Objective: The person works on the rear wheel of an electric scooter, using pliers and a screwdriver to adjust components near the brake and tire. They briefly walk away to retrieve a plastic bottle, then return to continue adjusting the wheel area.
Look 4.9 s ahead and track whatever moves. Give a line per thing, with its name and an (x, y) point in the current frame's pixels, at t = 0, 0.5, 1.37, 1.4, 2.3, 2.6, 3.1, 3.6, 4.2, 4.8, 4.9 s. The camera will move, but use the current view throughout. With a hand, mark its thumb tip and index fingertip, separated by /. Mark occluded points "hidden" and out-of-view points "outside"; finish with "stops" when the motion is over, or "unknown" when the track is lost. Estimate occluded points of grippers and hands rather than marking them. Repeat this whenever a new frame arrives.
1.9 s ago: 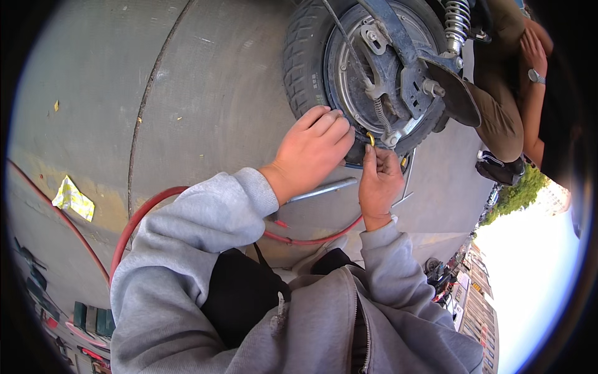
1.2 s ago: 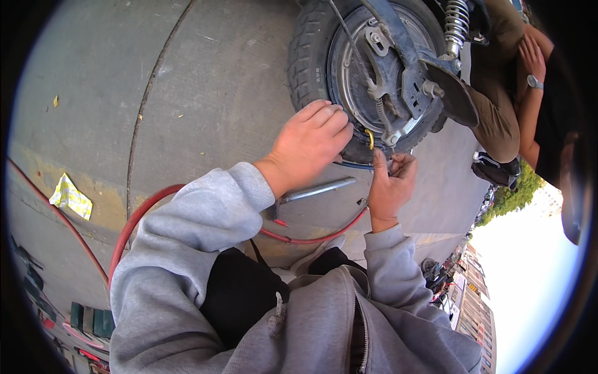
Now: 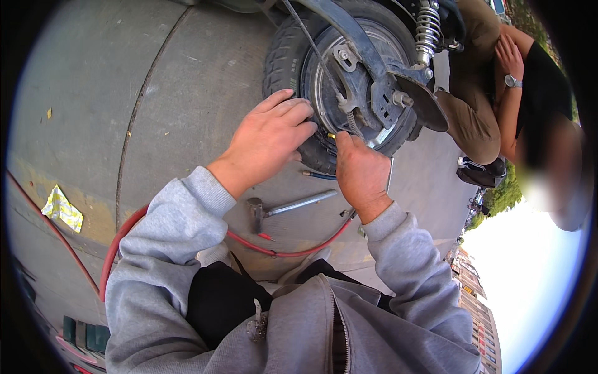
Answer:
brass valve stem: (332, 136) (330, 137) (334, 149) stops
right hand: (344, 154)/(345, 147) (327, 151)/(338, 148) (338, 155)/(336, 134) (338, 155)/(336, 134) (337, 156)/(336, 136) (337, 155)/(336, 136) (334, 153)/(337, 131) (333, 156)/(336, 133) (333, 158)/(343, 128) (326, 160)/(343, 136) (325, 161)/(341, 132)

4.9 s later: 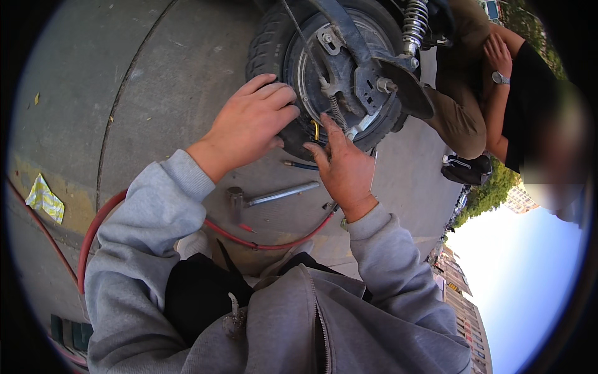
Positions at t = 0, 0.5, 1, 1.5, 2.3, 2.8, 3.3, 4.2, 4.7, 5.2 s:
scooter rear wheel with black tire: (328, 75) (328, 75) (330, 72) (330, 73) (333, 73) (343, 76) (339, 76) (341, 74) (340, 77) (347, 83)
brass valve stem: (316, 130) (316, 128) (316, 127) (313, 126) (316, 130) (316, 130) (299, 121) (287, 115) (287, 118) (310, 126)
right hand: (307, 147)/(324, 118) (314, 137)/(319, 125) (312, 137)/(319, 124) (311, 138)/(315, 121) (341, 156)/(352, 132) (360, 119)/(339, 118) (355, 113)/(341, 116) stops

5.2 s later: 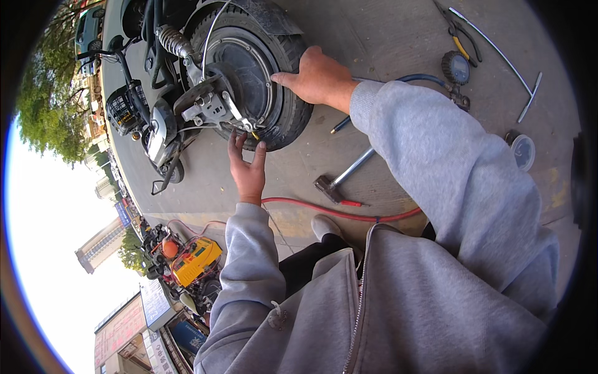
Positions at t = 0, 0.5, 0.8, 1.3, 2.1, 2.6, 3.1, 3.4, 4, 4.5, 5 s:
left hand: (263, 143)/(238, 132) (262, 139)/(252, 135) (259, 139)/(252, 135) (259, 138)/(252, 133) (260, 139)/(252, 135) (263, 143)/(248, 134) (259, 136)/(251, 132) (258, 136)/(251, 133) (258, 139)/(251, 134) (259, 137)/(253, 132) (259, 139)/(246, 131)

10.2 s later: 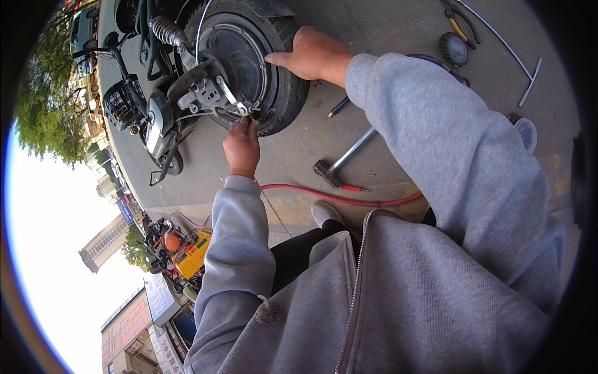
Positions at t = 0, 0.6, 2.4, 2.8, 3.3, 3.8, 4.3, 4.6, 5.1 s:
brass valve stem: (252, 118) (252, 118) (243, 127) stops
left hand: (255, 122)/(249, 119) (254, 122)/(248, 117) (245, 115)/(255, 102) (247, 110)/(259, 108) (275, 129)/(255, 104) (275, 124)/(261, 104) (241, 116)/(219, 113) (232, 117)/(246, 111) (244, 116)/(217, 116)
right hand: (268, 60)/(306, 43) (269, 60)/(305, 43) (291, 50)/(307, 47) (290, 38)/(314, 35) (350, 73)/(361, 52) (324, 100)/(286, 78) (300, 76)/(295, 35) (303, 168)/(292, 144) (303, 84)/(299, 53)

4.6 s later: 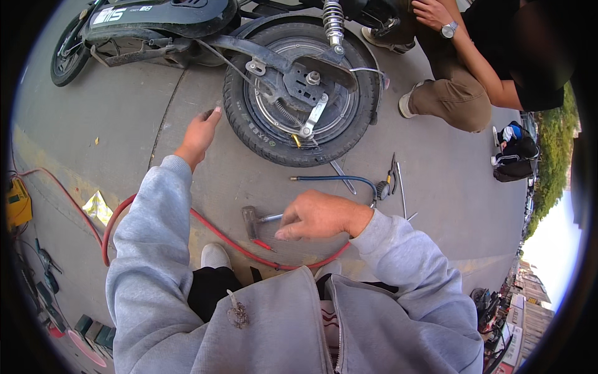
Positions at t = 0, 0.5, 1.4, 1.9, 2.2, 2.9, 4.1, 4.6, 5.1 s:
left hand: (225, 105)/(217, 109) (249, 119)/(228, 90) (246, 103)/(240, 108) (252, 120)/(244, 130) (248, 116)/(242, 125) (243, 108)/(240, 112) unknown
right hand: (299, 208)/(292, 183) (331, 152)/(350, 138) (344, 131)/(352, 132) (360, 159)/(367, 155) (346, 167)/(355, 161) (390, 228)/(388, 207) (131, 286)/(123, 262) unknown

